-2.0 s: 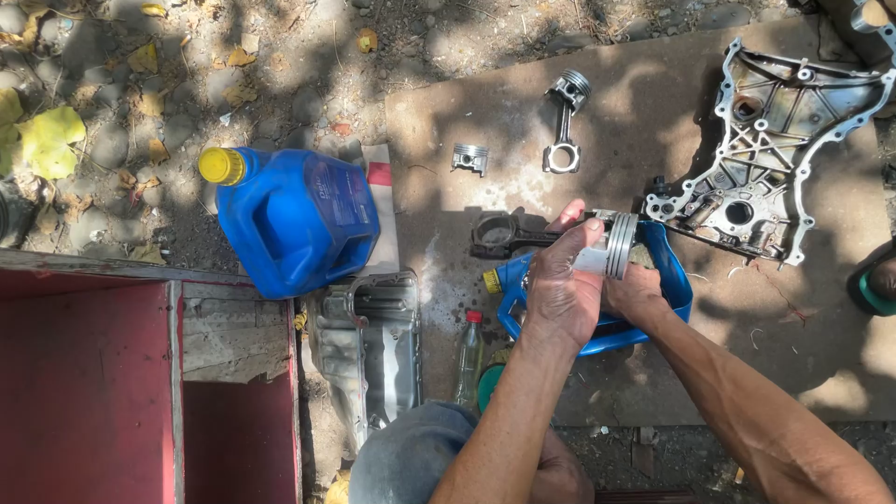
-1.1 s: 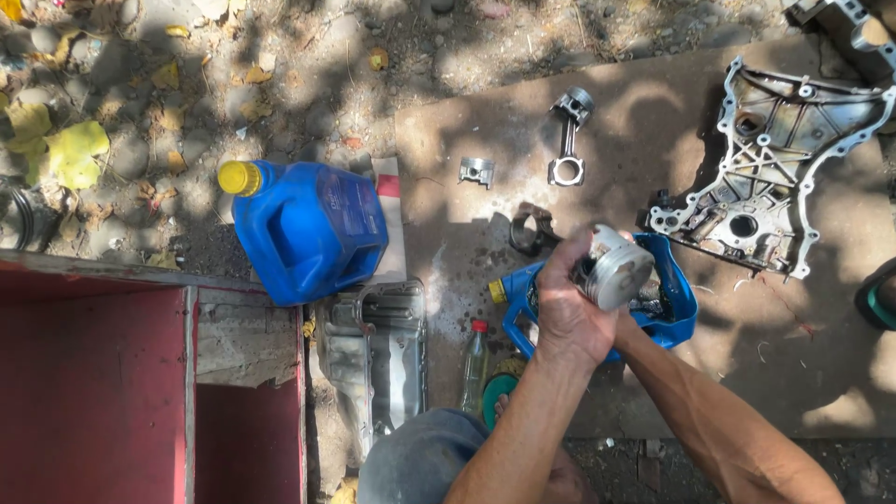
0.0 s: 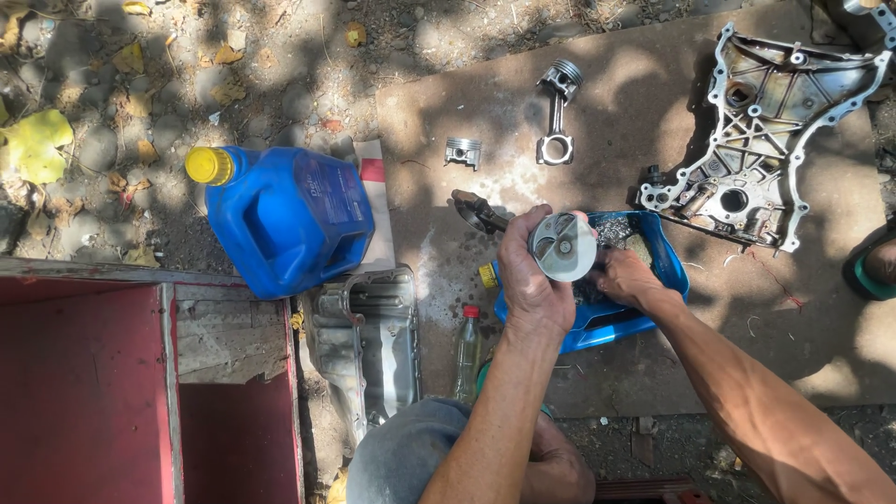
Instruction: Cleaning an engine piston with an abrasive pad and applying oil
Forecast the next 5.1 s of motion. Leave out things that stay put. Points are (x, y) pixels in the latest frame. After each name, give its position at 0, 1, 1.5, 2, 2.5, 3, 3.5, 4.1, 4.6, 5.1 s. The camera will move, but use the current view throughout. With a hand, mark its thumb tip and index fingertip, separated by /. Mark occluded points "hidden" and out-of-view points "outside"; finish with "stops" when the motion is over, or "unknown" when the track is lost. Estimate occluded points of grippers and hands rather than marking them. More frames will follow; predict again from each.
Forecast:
silver piston with dark connecting rod: (546, 239) (592, 236) (595, 235) (593, 248) (602, 254) (595, 250) (583, 233) (594, 246) stops
dark abrasive pad: hidden (626, 251) (630, 251) (641, 239) (691, 287) (677, 259) (632, 260) (651, 240) (653, 258) (665, 228)
left hand: (540, 212)/(545, 217) (591, 214)/(597, 224) (593, 212)/(601, 222) (596, 214)/(606, 222) (608, 224)/(615, 228) (600, 217)/(608, 222) (611, 217)/(626, 233) (622, 231)/(637, 244) (615, 222)/(627, 240) (596, 213)/(594, 206)
right hand: (594, 274)/(588, 267) (605, 262)/(624, 280) (603, 264)/(623, 284) (641, 222)/(665, 251) (679, 280)/(695, 306) (654, 245)/(664, 270) (627, 258)/(654, 288) (638, 220)/(671, 250) (635, 251)/(658, 283) (642, 225)/(655, 235)

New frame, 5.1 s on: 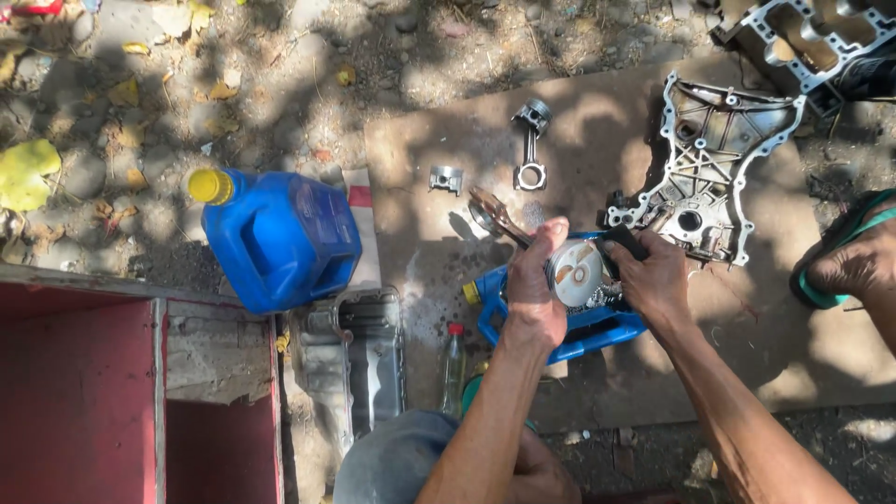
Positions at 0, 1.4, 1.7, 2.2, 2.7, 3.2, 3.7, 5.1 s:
silver piston with dark connecting rod: (554, 258) (555, 222) (538, 216) (577, 226) (595, 238) (555, 223) (545, 226) (533, 224)
thin metal scraper blade: hidden (677, 229) (692, 219) (734, 200) (730, 200) (648, 207) (664, 211) (674, 197)
left hand: (557, 226)/(557, 222) (608, 215)/(593, 177) (567, 208)/(546, 168) (634, 225)/(589, 184) (655, 219)/(621, 183) (588, 191)/(567, 180) (553, 197)/(555, 196) (527, 203)/(534, 198)
right hand: (601, 243)/(613, 252) (676, 235)/(681, 228) (667, 222)/(683, 219) (699, 204)/(688, 185) (699, 188)/(700, 178) (664, 222)/(656, 205) (673, 227)/(670, 209) (680, 203)/(657, 199)

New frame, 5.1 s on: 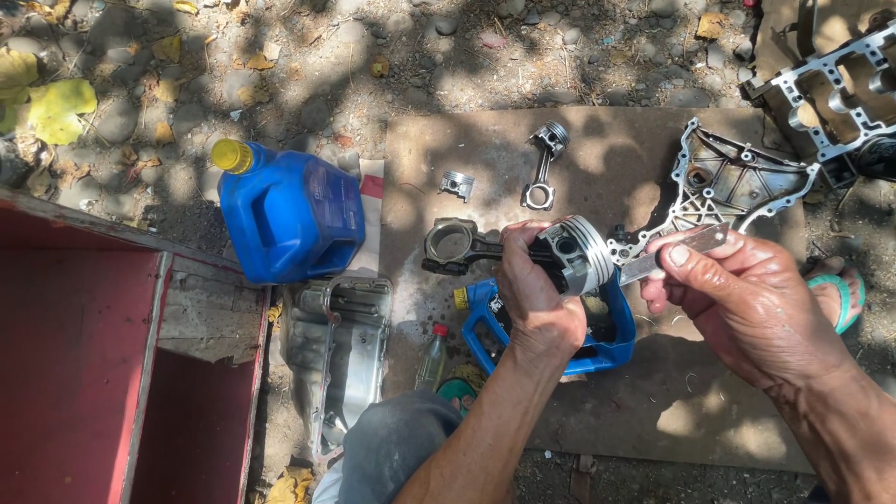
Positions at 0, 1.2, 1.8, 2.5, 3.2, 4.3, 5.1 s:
silver piston with dark connecting rod: (535, 252) (540, 259) (565, 258) (588, 254) stops
thin metal scraper blade: (672, 253) (632, 283) (694, 276) (680, 266) (668, 295) (663, 295) (689, 291)
left hand: (532, 231)/(540, 228) (541, 241)/(550, 239) (573, 228)/(589, 240) (603, 251)/(619, 239) (613, 251)/(609, 261) (590, 248)/(598, 246) (551, 234)/(597, 261)
right hand: (676, 260)/(656, 252) (616, 297)/(632, 309) (701, 294)/(701, 292) (713, 290)/(690, 265) (706, 311)/(673, 295) (695, 296)/(671, 299) (723, 298)/(693, 290)

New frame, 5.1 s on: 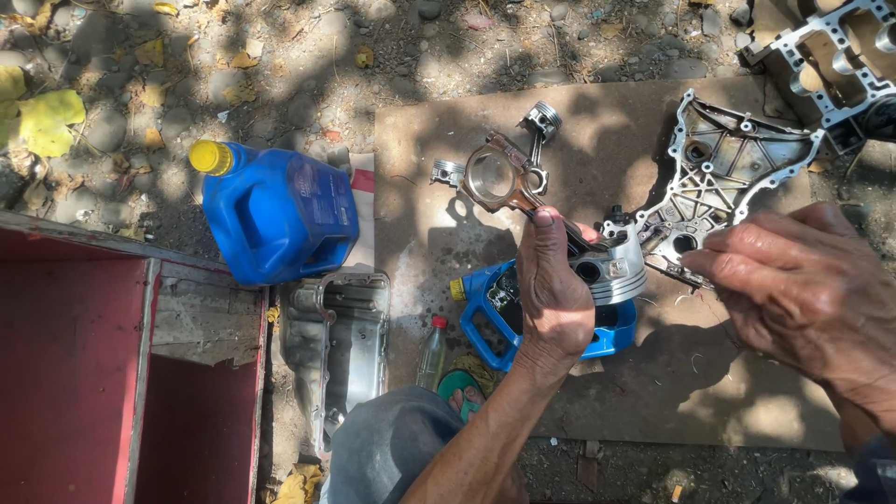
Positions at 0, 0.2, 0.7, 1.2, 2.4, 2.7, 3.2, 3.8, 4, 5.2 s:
silver piston with dark connecting rod: (571, 238) (581, 229) (579, 228) (571, 229) (577, 234) (584, 234) (573, 235) (580, 250) (585, 238) (598, 249)
thin metal scraper blade: (686, 267) (690, 276) (644, 291) (647, 291) (650, 307) (640, 307) (670, 291) (690, 285) (686, 299) (649, 320)
left hand: (535, 217)/(588, 242) (615, 245)/(613, 243) (646, 268)/(582, 206) (572, 226)/(591, 236) (587, 233)/(608, 237) (595, 236)/(615, 235) (576, 230)/(598, 237) (620, 251)/(603, 200) (604, 246)/(610, 245) (636, 253)/(628, 249)
right hand: (722, 273)/(689, 266) (708, 283)/(696, 267) (666, 315)/(645, 299) (681, 302)/(644, 295) (693, 339)/(669, 324) (668, 319)/(654, 314) (687, 298)/(676, 291) (710, 291)/(707, 284) (698, 308)/(691, 303) (677, 348)/(664, 356)

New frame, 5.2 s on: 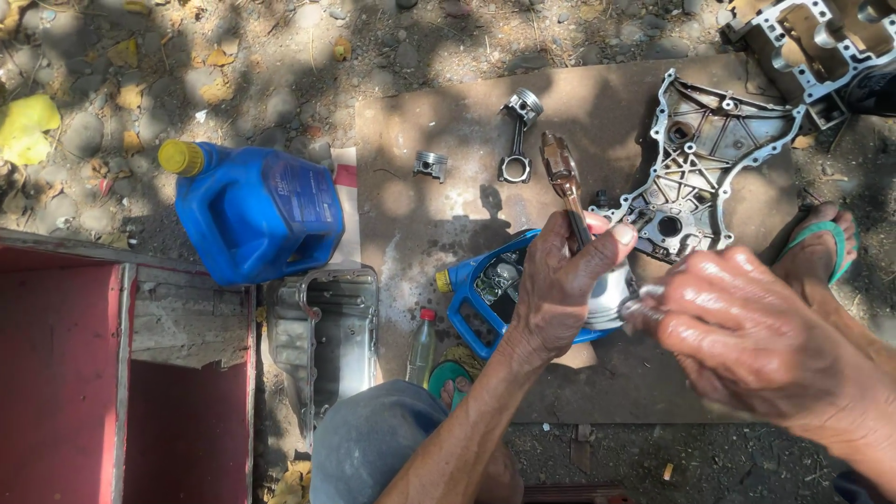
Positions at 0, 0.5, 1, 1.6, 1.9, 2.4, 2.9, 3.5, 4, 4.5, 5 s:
silver piston with dark connecting rod: (585, 238) (581, 227) (552, 230) (556, 228) (569, 225) (571, 226) (553, 222) (559, 228) (570, 231) (554, 212) (581, 217)
thin metal scraper blade: (638, 308) (677, 267) (661, 265) (637, 284) (651, 279) (652, 279) (678, 275) (638, 289) (641, 286) (734, 230) (704, 232)
left hand: (623, 241)/(616, 237) (595, 248)/(595, 206) (578, 227)/(578, 224) (565, 219)/(590, 213) (573, 224)/(589, 234) (584, 229)/(589, 243) (555, 222)/(582, 223) (571, 234)/(595, 239) (574, 238)/(609, 244) (593, 247)/(580, 235) (613, 251)/(597, 197)
right hand: (666, 335)/(655, 343) (699, 274)/(678, 267) (685, 286)/(670, 268) (670, 297)/(645, 280) (686, 300)/(654, 277) (687, 301)/(653, 272) (698, 285)/(688, 278) (669, 318)/(645, 288) (677, 307)/(651, 290) (722, 232)/(726, 216) (642, 282)/(658, 203)

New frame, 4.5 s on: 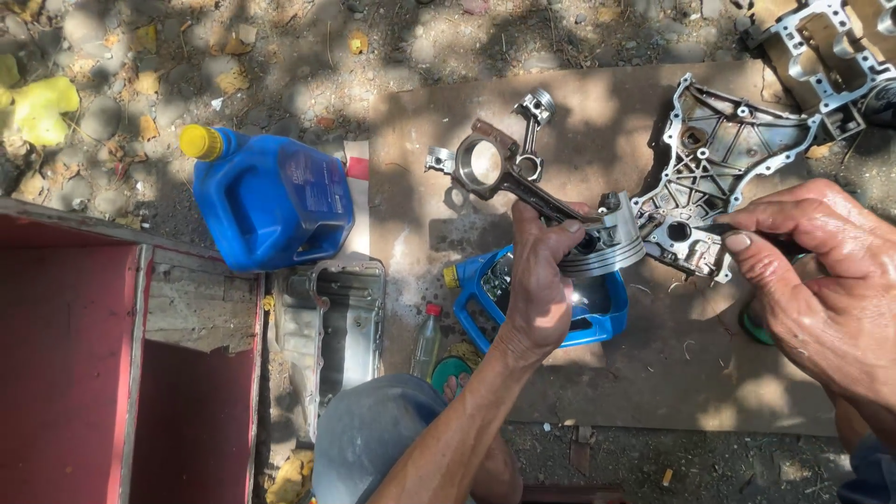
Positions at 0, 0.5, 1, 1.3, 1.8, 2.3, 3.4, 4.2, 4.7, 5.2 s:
silver piston with dark connecting rod: (563, 213) (589, 219) (643, 222) (611, 232) (640, 262) (602, 241) (597, 289) (601, 302) (599, 287) (577, 276)
thin metal scraper blade: (742, 235) (712, 237) hidden hidden hidden hidden (731, 227) (646, 274) (645, 254) (639, 245)
left hand: (600, 249)/(587, 236) (621, 252)/(606, 199) (602, 230)/(624, 194) (571, 216)/(586, 184) (662, 282)/(661, 225) (557, 210)/(546, 213) (570, 233)/(610, 241) (570, 253)/(610, 251) (563, 246)/(587, 249) (521, 221)/(569, 219)
right hand: (731, 237)/(735, 221) (648, 286)/(666, 206) (727, 257)/(699, 202) (683, 287)/(659, 224) (681, 297)/(633, 217) (666, 256)/(651, 264) (740, 252)/(727, 237) (688, 316)/(655, 282) (673, 268)/(650, 250) (664, 251)/(660, 239)

